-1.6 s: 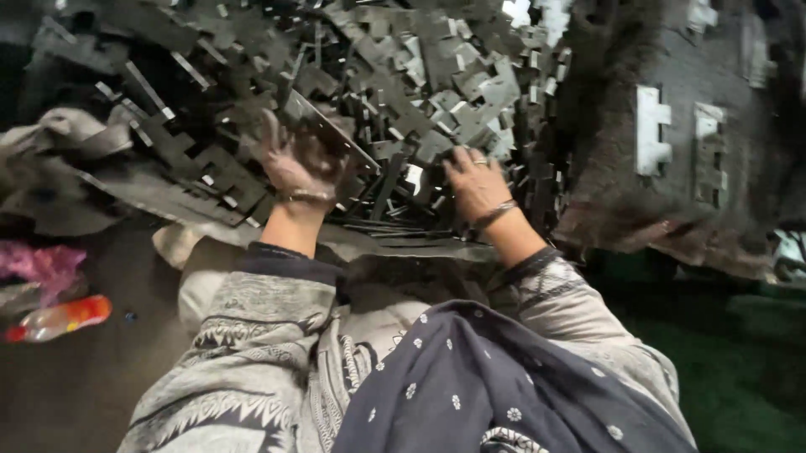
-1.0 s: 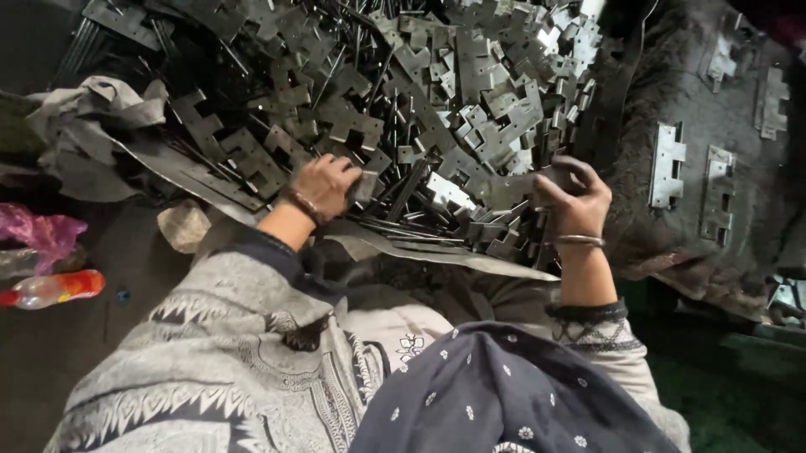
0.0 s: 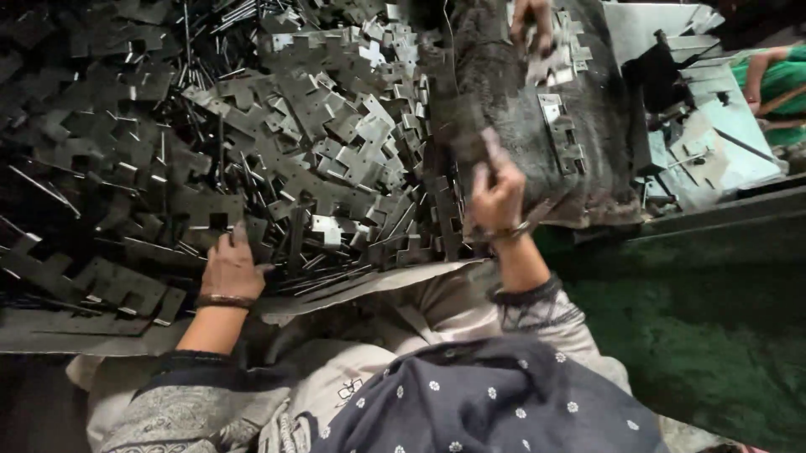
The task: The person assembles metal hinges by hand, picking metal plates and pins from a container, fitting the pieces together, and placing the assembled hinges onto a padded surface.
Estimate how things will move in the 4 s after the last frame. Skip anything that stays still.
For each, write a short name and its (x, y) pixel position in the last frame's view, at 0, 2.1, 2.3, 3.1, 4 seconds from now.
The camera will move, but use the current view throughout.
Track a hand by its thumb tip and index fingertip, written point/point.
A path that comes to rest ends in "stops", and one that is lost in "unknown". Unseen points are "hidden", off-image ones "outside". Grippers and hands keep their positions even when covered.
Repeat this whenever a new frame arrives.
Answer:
notched steel hinge leaf: (469, 145) (515, 133) (515, 133) hidden hidden
notched steel hinge leaf: (471, 148) (518, 135) (518, 135) hidden hidden
notched steel hinge leaf: hidden (267, 234) (325, 215) (517, 112) (507, 136)
notched steel hinge leaf: hidden (281, 262) (330, 219) (520, 116) (510, 137)
notched steel hinge leaf: hidden hidden hidden (178, 238) (245, 258)
left hand: (268, 267)/(238, 222) (277, 217)/(311, 229) (318, 235)/(299, 220) (159, 190)/(160, 177) (262, 254)/(263, 245)
right hand: (480, 171)/(483, 138) (309, 268)/(287, 240) (365, 227)/(357, 202) (508, 155)/(511, 120) (344, 194)/(340, 186)

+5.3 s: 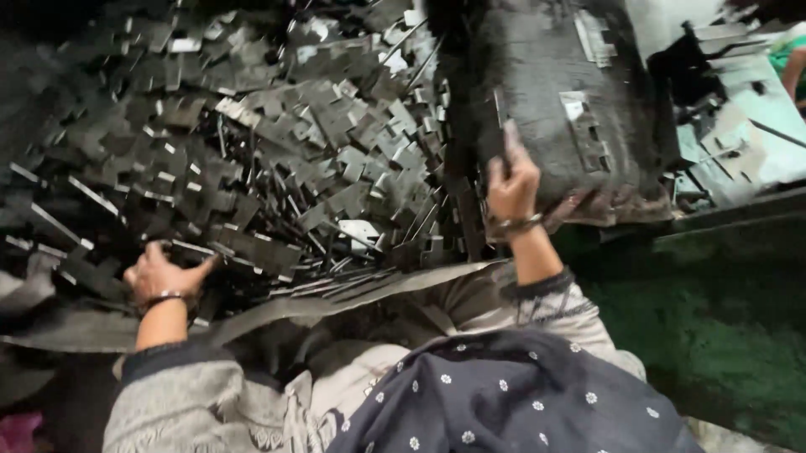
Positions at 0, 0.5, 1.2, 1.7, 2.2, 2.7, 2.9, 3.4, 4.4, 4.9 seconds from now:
notched steel hinge leaf: (496, 126) (518, 142) (518, 142) (518, 142) hidden hidden hidden hidden hidden hidden
notched steel hinge leaf: (499, 130) (522, 142) (522, 142) (522, 142) hidden hidden hidden hidden hidden hidden
notched steel hinge leaf: hidden (262, 263) (322, 265) (219, 276) (74, 320) (132, 356) (234, 319) (331, 239) (514, 145) (514, 145)
notched steel hinge leaf: hidden hidden hidden hidden (277, 240) (225, 268) (182, 358) (311, 256) (517, 146) (517, 146)
left hand: (213, 261)/(165, 244) (258, 275)/(257, 248) (331, 266)/(326, 247) (254, 277)/(250, 250) (206, 273)/(194, 248) (236, 295)/(237, 265) (266, 269)/(289, 248) (255, 285)/(226, 294) (205, 306)/(201, 297) (186, 249)/(156, 236)
right hand: (498, 163)/(508, 127) (395, 204)/(379, 179) (393, 196)/(372, 189) (400, 209)/(375, 188) (337, 220)/(306, 202) (338, 225)/(322, 225) (328, 296)/(298, 296) (390, 231)/(368, 205) (350, 266)/(346, 237) (370, 249)/(372, 238)

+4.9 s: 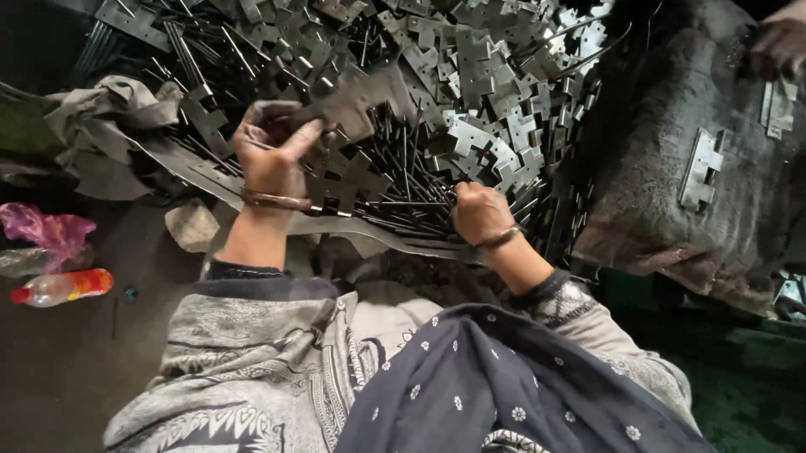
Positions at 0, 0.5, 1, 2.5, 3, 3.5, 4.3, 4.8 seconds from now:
notched steel hinge leaf: (356, 107) (417, 206) (365, 160) (676, 156) stops
notched steel hinge leaf: (416, 204) (474, 231) (493, 191) (679, 158) stops
notched steel hinge leaf: hidden hidden hidden (375, 127) (430, 211) (400, 196) (740, 157) (714, 180)
notched steel hinge leaf: hidden hidden hidden (444, 136) (528, 176) (420, 210) (741, 161) (716, 183)
left hand: (319, 126)/(299, 101) (397, 199)/(408, 189) (398, 163)/(403, 157) (388, 154)/(389, 143) (410, 204)/(423, 196) (422, 187)/(434, 193) (340, 185)/(363, 170) (341, 171)/(353, 162)
right hand: (455, 206)/(462, 197) (499, 234)/(508, 198) (499, 220)/(506, 190) (440, 165)/(439, 123) (545, 190)/(556, 169) (433, 236)/(433, 203) (723, 186)/(741, 184) (491, 208)/(472, 188)

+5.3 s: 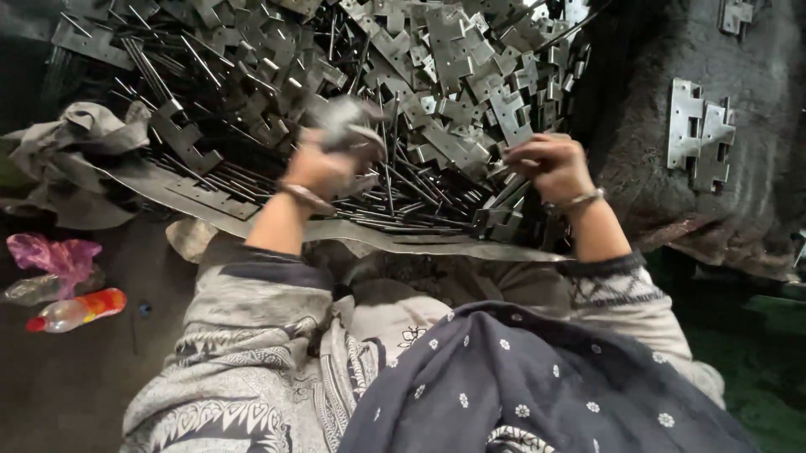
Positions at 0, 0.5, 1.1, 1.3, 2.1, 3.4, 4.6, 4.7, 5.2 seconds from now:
notched steel hinge leaf: (340, 126) (381, 151) (512, 144) (721, 74) (705, 121) stops
notched steel hinge leaf: (506, 170) (563, 188) (524, 144) (732, 73) (733, 120) stops
notched steel hinge leaf: hidden hidden hidden (352, 173) (310, 106) (532, 140) (730, 158) stops
notched steel hinge leaf: hidden hidden hidden hidden hidden hidden (435, 193) (437, 193) (406, 170)
left hand: (364, 154)/(365, 142) (399, 152)/(403, 144) (394, 196)/(404, 164) (344, 176)/(358, 162) (349, 152)/(338, 93) (293, 134)/(279, 118) (415, 186)/(427, 180) (416, 190)/(423, 187) (425, 163)/(435, 157)
right hand: (512, 164)/(511, 158) (570, 169)/(553, 141) (531, 160)/(534, 134) (695, 120)/(733, 75) (523, 169)/(511, 156) (552, 170)/(555, 138) (511, 181)/(503, 163) (520, 186)/(508, 167) (480, 195)/(477, 165)

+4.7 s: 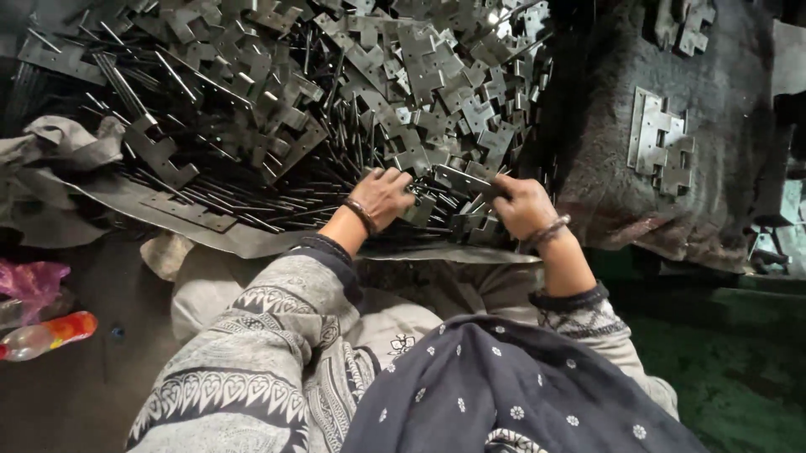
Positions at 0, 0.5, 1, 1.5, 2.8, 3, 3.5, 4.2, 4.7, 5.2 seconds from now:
notched steel hinge leaf: (419, 208) (388, 186) (487, 175) (563, 135) (657, 141) hidden hidden hidden hidden hidden
notched steel hinge leaf: (469, 182) (447, 176) (489, 177) (564, 139) (660, 143) hidden hidden hidden hidden hidden
notched steel hinge leaf: hidden hidden hidden hidden (341, 220) (336, 174) (380, 190) (666, 124) stops
notched steel hinge leaf: hidden hidden hidden hidden (492, 165) (564, 146) (413, 212) (670, 125) stops
notched steel hinge leaf: hidden hidden hidden hidden hidden hidden hidden (395, 185) (380, 168) (361, 178)
left hand: (399, 205)/(406, 202) (406, 179)/(416, 173) (291, 141)/(291, 139) (385, 202)/(377, 189) (330, 229)/(333, 219) (330, 178)/(330, 169) (383, 169)/(412, 182) (381, 196)/(396, 180) (383, 181)/(380, 154) (372, 201)/(376, 177)
right hand: (499, 200)/(487, 181) (460, 209)/(456, 180) (508, 206)/(504, 179) (568, 189)/(563, 160) (499, 172)/(506, 159) (580, 138)/(575, 139) (417, 230)/(408, 181) (591, 121)/(603, 98) (497, 168)/(502, 142) (468, 181)/(463, 176)

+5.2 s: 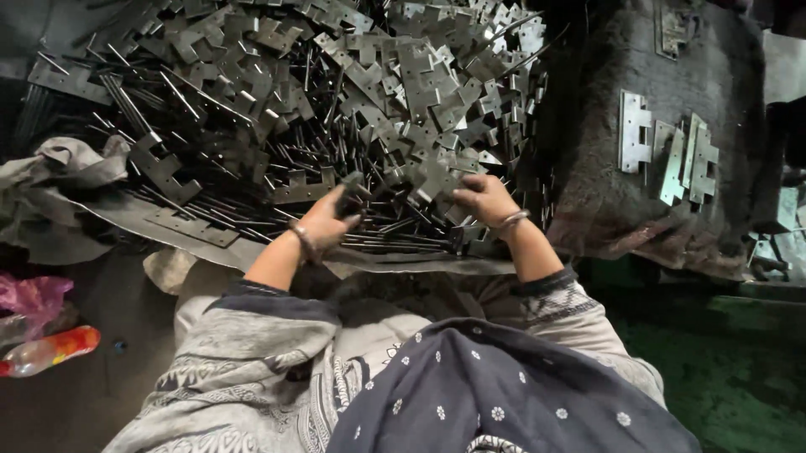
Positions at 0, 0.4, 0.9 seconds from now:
notched steel hinge leaf: (349, 195) (370, 200) (614, 107)
notched steel hinge leaf: (438, 184) (382, 218) (617, 112)
left hand: (360, 217)/(363, 194) (376, 201)/(394, 202) (316, 200)/(319, 175)
right hand: (454, 195)/(450, 190) (395, 241)/(387, 203) (603, 149)/(626, 120)

